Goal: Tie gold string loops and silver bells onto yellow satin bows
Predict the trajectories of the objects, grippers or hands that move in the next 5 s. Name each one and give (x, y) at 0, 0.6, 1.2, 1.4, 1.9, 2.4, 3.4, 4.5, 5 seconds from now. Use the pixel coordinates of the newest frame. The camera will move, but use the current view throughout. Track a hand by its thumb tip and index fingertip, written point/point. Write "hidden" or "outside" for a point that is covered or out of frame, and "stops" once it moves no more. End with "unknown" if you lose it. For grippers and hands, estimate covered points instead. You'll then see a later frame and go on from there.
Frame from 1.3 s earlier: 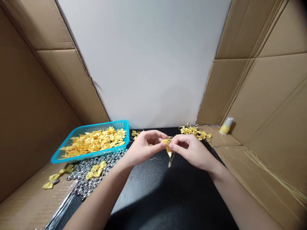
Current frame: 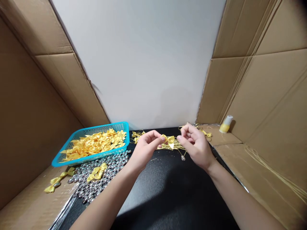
yellow satin bow: (168, 141) (169, 144) (169, 153) (167, 151) (167, 146) (166, 151) (168, 142) (168, 137) (168, 139)
small silver bell: (183, 158) hidden hidden hidden (180, 155) (179, 157) (179, 154) (174, 157) (176, 157)
left hand: (166, 138)/(162, 143) (166, 143)/(164, 143) (165, 150)/(165, 153) (163, 147)/(163, 151) (164, 143)/(162, 148) (166, 148)/(161, 156) (166, 141)/(160, 137) (170, 140)/(167, 140) (167, 138)/(166, 140)
right hand: (178, 136)/(183, 140) (172, 144)/(174, 146) (172, 149)/(173, 152) (172, 148)/(173, 152) (171, 145)/(170, 145) (168, 147)/(173, 152) (170, 142)/(175, 147) (171, 133)/(172, 141) (169, 135)/(170, 142)

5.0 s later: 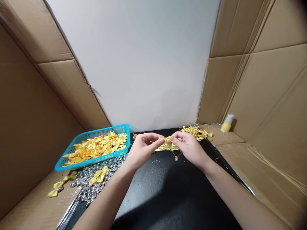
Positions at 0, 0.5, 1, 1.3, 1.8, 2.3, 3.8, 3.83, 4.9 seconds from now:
gold string: (178, 154) (176, 154) (172, 156) (169, 154) (171, 153) (173, 153) (173, 152) stops
small silver bell: (176, 158) (173, 158) (176, 162) (170, 160) (175, 158) (176, 159) (175, 159) (174, 158) (174, 156)
left hand: (166, 139)/(166, 141) (165, 136)/(163, 140) (167, 143)/(167, 146) (164, 138)/(163, 143) (166, 139)/(163, 146) (167, 139)/(164, 146) (166, 138)/(161, 146) (165, 137)/(161, 145) (165, 137)/(163, 141)
right hand: (167, 136)/(170, 143) (169, 135)/(169, 141) (164, 148)/(166, 148) (163, 144)/(168, 149) (165, 142)/(168, 146) (166, 140)/(170, 145) (168, 137)/(171, 145) (168, 136)/(171, 144) (166, 138)/(168, 143)

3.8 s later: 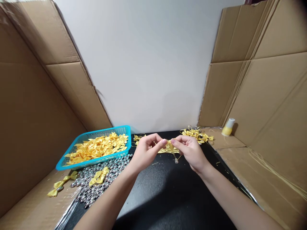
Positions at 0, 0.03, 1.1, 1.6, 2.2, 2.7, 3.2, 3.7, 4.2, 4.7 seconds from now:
left hand: (167, 141)/(163, 148) (167, 139)/(163, 147) (167, 139)/(165, 143) (170, 142)/(166, 147) (166, 140)/(166, 146) (165, 135)/(163, 139) (160, 135)/(162, 132) (167, 140)/(166, 145) (167, 140)/(163, 149) (163, 145)/(164, 148)

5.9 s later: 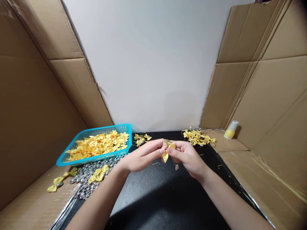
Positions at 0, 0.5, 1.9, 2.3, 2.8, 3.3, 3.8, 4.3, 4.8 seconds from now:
yellow satin bow: (167, 152) (171, 145) (167, 137) (168, 138) (170, 142) (171, 143) stops
gold string: (174, 160) (177, 156) (175, 148) (173, 149) (171, 154) stops
small silver bell: (177, 167) (179, 163) (178, 160) (176, 158) (172, 163) (170, 167) (168, 167) (169, 167) (170, 163)
left hand: (168, 149)/(164, 157) (172, 147)/(169, 146) (167, 138)/(168, 137) (167, 141)/(169, 138) (171, 144)/(165, 144) (171, 145)/(164, 147) (170, 144)/(163, 148) (170, 145)/(163, 149) (169, 148)/(166, 151)
right hand: (165, 151)/(168, 156) (169, 145)/(169, 149) (179, 142)/(176, 148) (177, 143)/(174, 143) (177, 150)/(178, 156) (178, 150)/(178, 157) (179, 149)/(178, 157) (178, 150)/(177, 157) (179, 150)/(175, 158)

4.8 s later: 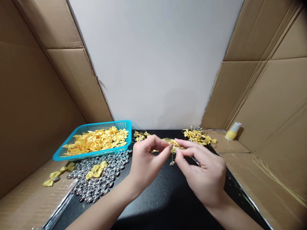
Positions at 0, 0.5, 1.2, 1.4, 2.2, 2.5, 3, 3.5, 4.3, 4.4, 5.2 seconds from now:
yellow satin bow: (174, 144) (174, 145) (175, 145) (173, 143) (176, 142) (176, 143) (174, 138) (174, 146) (174, 143) stops
gold string: (173, 155) (175, 154) (177, 162) (172, 158) (176, 161) (177, 159) (172, 152) (178, 158) (174, 154) (172, 150) (175, 152)
small silver bell: (172, 164) (178, 169) (178, 172) (170, 168) (177, 174) (177, 172) (170, 162) (180, 168) (172, 164) (169, 158) (174, 160)
left hand: (171, 147)/(168, 150) (170, 149)/(171, 154) (172, 152)/(171, 154) (170, 147)/(169, 149) (172, 152)/(171, 154) (173, 155)/(172, 158) (169, 146)/(167, 148) (173, 148)/(170, 152) (173, 145)/(173, 146) (172, 144)/(174, 146) (171, 144)/(172, 148)
right hand: (182, 150)/(178, 158) (181, 151)/(176, 153) (177, 152)/(175, 152) (177, 154)/(175, 149) (184, 158)/(180, 158) (182, 157)/(179, 158) (181, 151)/(184, 139) (176, 146)/(179, 148) (175, 143)/(174, 144) (174, 142)/(175, 143) (175, 138)/(176, 142)

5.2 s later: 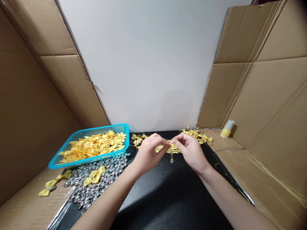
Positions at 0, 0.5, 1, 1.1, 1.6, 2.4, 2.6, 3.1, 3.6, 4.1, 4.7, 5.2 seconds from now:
yellow satin bow: (170, 144) (171, 144) (169, 146) (170, 148) (174, 151) (189, 166) (190, 168) (192, 174) (193, 180) (191, 182) (191, 182) (189, 175)
gold string: (172, 152) (170, 141) (170, 150) (170, 150) (174, 145) (183, 150) (185, 150) (189, 150) (192, 155) (192, 155) (192, 156) (184, 159)
small silver bell: (172, 160) (166, 158) (168, 160) (169, 160) (170, 160) (189, 171) (186, 171) (190, 178) (192, 184) hidden hidden hidden
left hand: (168, 145)/(169, 149) (167, 144)/(168, 146) (170, 145)/(168, 147) (170, 147)/(169, 149) (174, 152)/(174, 152) (183, 164)/(189, 162) (186, 167)/(191, 165) (190, 173)/(193, 172) (195, 182)/(197, 180) (196, 189)/(194, 186) (195, 186)/(196, 184) (193, 181)/(192, 172)
right hand: (171, 139)/(173, 143) (171, 140)/(171, 140) (170, 140)/(171, 143) (172, 139)/(172, 141) (176, 134)/(177, 137) (178, 135)/(180, 131) (180, 133)/(183, 129) (185, 132)/(189, 130) (189, 131)/(192, 129) (189, 131)/(193, 129) (194, 125)/(190, 125) (177, 140)/(176, 139)

